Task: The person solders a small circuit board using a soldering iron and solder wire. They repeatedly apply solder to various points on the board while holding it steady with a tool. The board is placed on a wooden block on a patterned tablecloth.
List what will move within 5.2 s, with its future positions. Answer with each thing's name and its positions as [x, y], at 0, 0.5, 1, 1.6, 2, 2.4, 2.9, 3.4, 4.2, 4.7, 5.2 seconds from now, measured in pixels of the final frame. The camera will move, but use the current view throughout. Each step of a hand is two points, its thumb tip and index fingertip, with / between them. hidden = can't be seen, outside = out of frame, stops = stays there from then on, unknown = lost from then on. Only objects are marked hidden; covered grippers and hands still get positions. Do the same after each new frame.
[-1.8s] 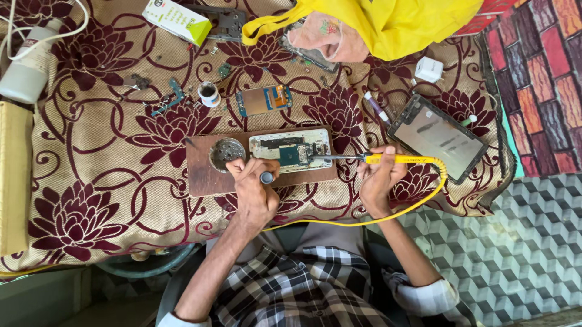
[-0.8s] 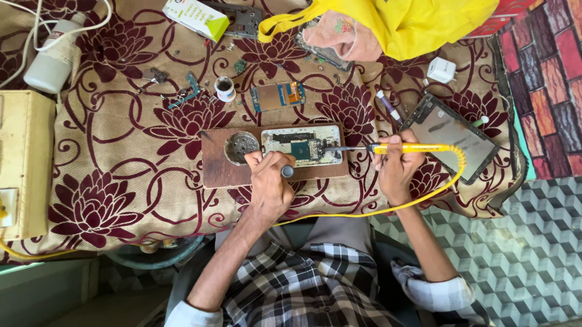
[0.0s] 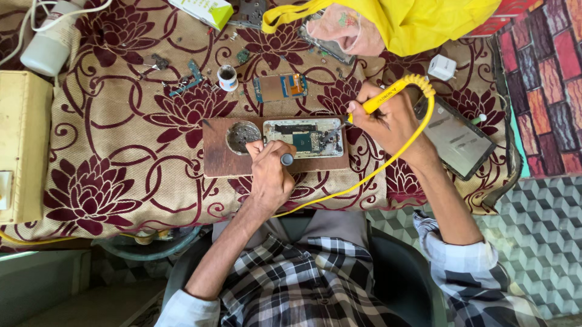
yellow soldering iron: [373, 104] [362, 97] [376, 101] [383, 101] [387, 112] [389, 113] [391, 119] [389, 130] [385, 104] [378, 100] [385, 102]
right hand: [352, 108]/[366, 114] [345, 100]/[359, 107] [357, 108]/[357, 105] [366, 97]/[376, 114] [380, 101]/[381, 120] [386, 104]/[387, 120] [393, 105]/[391, 123] [389, 115]/[386, 133] [374, 97]/[379, 107] [360, 101]/[368, 108] [377, 92]/[377, 107]

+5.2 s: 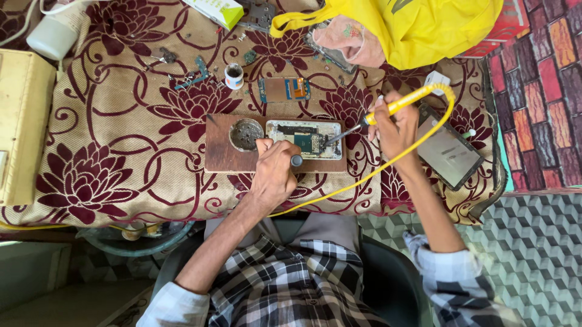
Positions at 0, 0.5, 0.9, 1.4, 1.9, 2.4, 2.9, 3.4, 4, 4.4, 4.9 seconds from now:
yellow soldering iron: [385, 112] [388, 142] [381, 150] [377, 170] [379, 167] stops
grey solder wire tube: [296, 161] [294, 160] [284, 155] [286, 161] [289, 164] [291, 163] [291, 164] [295, 163] [287, 159] stops
right hand: [378, 102]/[376, 116] [392, 132]/[382, 142] [387, 142]/[382, 151] [390, 166]/[382, 166] [393, 161]/[385, 162] [391, 157]/[381, 159] [390, 156]/[381, 161] [390, 156]/[380, 159] [397, 157]/[386, 160] [393, 155]/[382, 158] [392, 156]/[381, 158]

